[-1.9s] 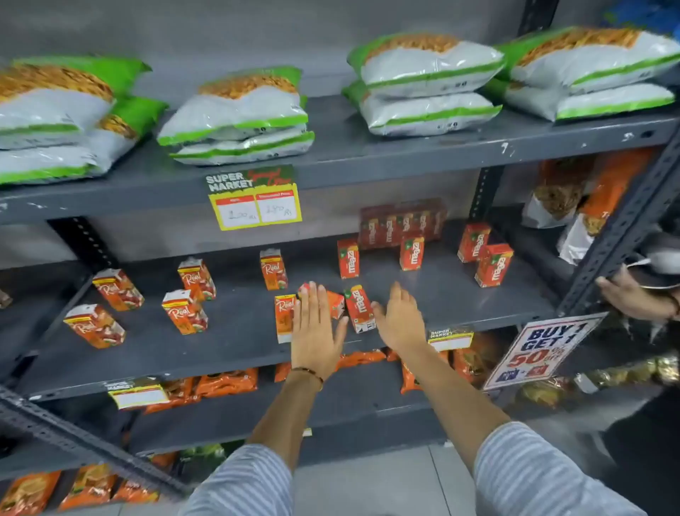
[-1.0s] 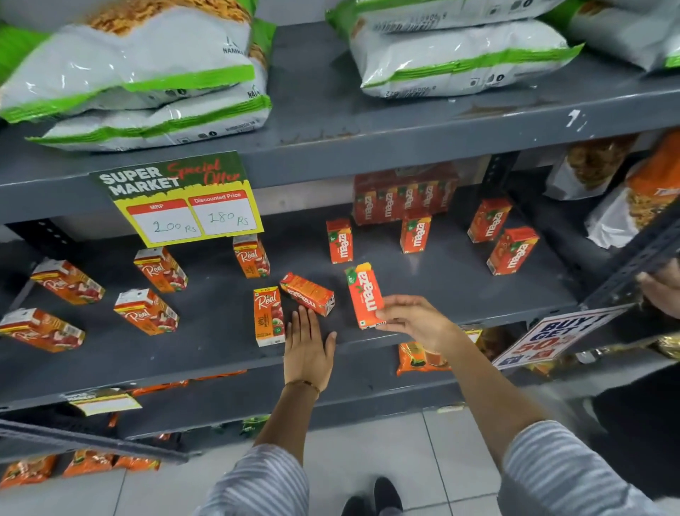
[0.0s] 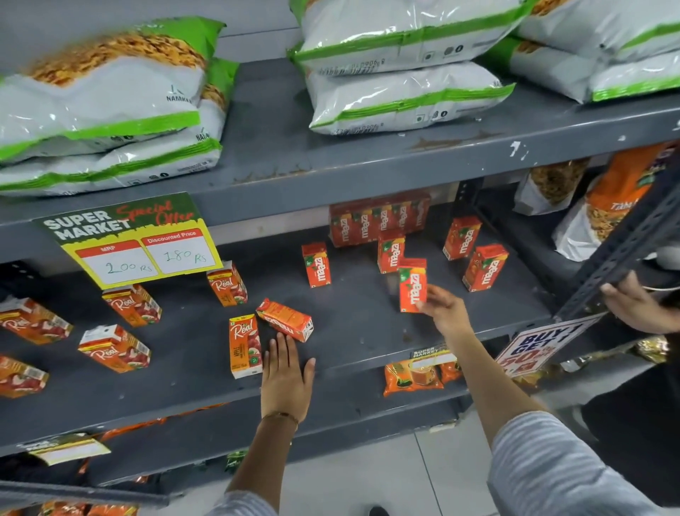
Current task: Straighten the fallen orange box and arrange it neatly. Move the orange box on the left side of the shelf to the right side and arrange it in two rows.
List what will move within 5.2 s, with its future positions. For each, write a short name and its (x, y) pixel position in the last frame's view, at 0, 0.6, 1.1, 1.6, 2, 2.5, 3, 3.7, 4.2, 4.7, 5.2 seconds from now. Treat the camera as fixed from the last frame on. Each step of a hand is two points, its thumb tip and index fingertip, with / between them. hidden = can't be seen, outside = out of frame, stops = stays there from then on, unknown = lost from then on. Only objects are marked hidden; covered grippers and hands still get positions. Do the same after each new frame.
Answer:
orange-red Maaza juice carton: (285, 319) (285, 319) (281, 319) (292, 312) (289, 313) (326, 299) stops
orange Real juice carton: (244, 346) (244, 346) (244, 346) (244, 346) (244, 346) (244, 346) (244, 346) (249, 339) (232, 352) (168, 342) (240, 323)
left hand: (310, 361)/(284, 333) (311, 357)/(284, 334) (296, 365)/(269, 339) (295, 368)/(270, 343) (296, 368)/(272, 342) (296, 366)/(270, 338) (297, 374)/(272, 345) (176, 405)/(170, 370) (177, 406)/(171, 371) (156, 413)/(172, 372) (177, 404)/(171, 370)
right hand: (416, 307)/(419, 290) (387, 312)/(401, 307) (289, 328)/(292, 315) (309, 333)/(306, 310) (313, 336)/(305, 302) (335, 315)/(338, 297) (353, 317)/(365, 296) (216, 357)/(245, 358) (214, 375)/(224, 367) (147, 390)/(142, 357) (234, 350)/(245, 328)

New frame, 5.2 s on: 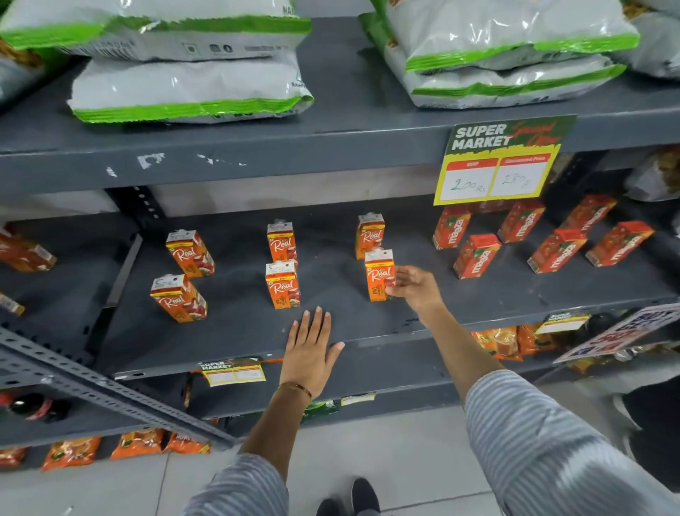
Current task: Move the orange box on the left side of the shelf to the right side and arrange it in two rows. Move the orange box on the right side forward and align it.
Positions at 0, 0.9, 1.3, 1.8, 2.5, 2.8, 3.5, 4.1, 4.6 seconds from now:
left hand: (338, 340)/(325, 310) (299, 300)/(269, 299) (298, 300)/(270, 298) (295, 305)/(265, 295) (205, 310)/(177, 318) (204, 310)/(176, 319) (385, 332)/(353, 309) (494, 282)/(445, 266) (491, 269)/(458, 270)
right hand: (387, 297)/(391, 278) (358, 286)/(379, 276) (359, 286)/(379, 278) (360, 287)/(380, 279) (359, 291)/(382, 279) (358, 292)/(380, 278) (469, 312)/(481, 293) (554, 279)/(566, 264) (531, 264)/(544, 259)

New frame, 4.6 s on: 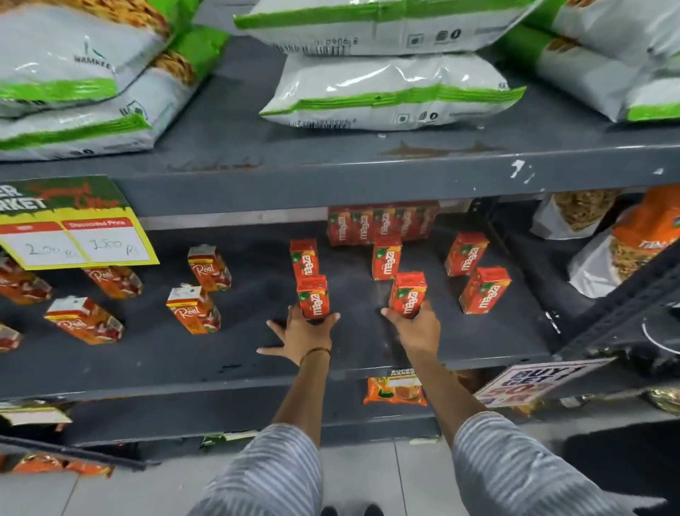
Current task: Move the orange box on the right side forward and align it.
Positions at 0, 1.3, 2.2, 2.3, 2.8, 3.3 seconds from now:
left hand: (338, 313)/(309, 311) (325, 312)/(298, 310) (325, 312)/(299, 310) (325, 312)/(298, 310) (328, 318)/(292, 307) (329, 365)/(288, 340)
right hand: (381, 310)/(406, 304) (373, 309)/(401, 302) (372, 310)/(399, 303) (373, 310)/(399, 303) (373, 314)/(400, 303) (375, 368)/(405, 331)

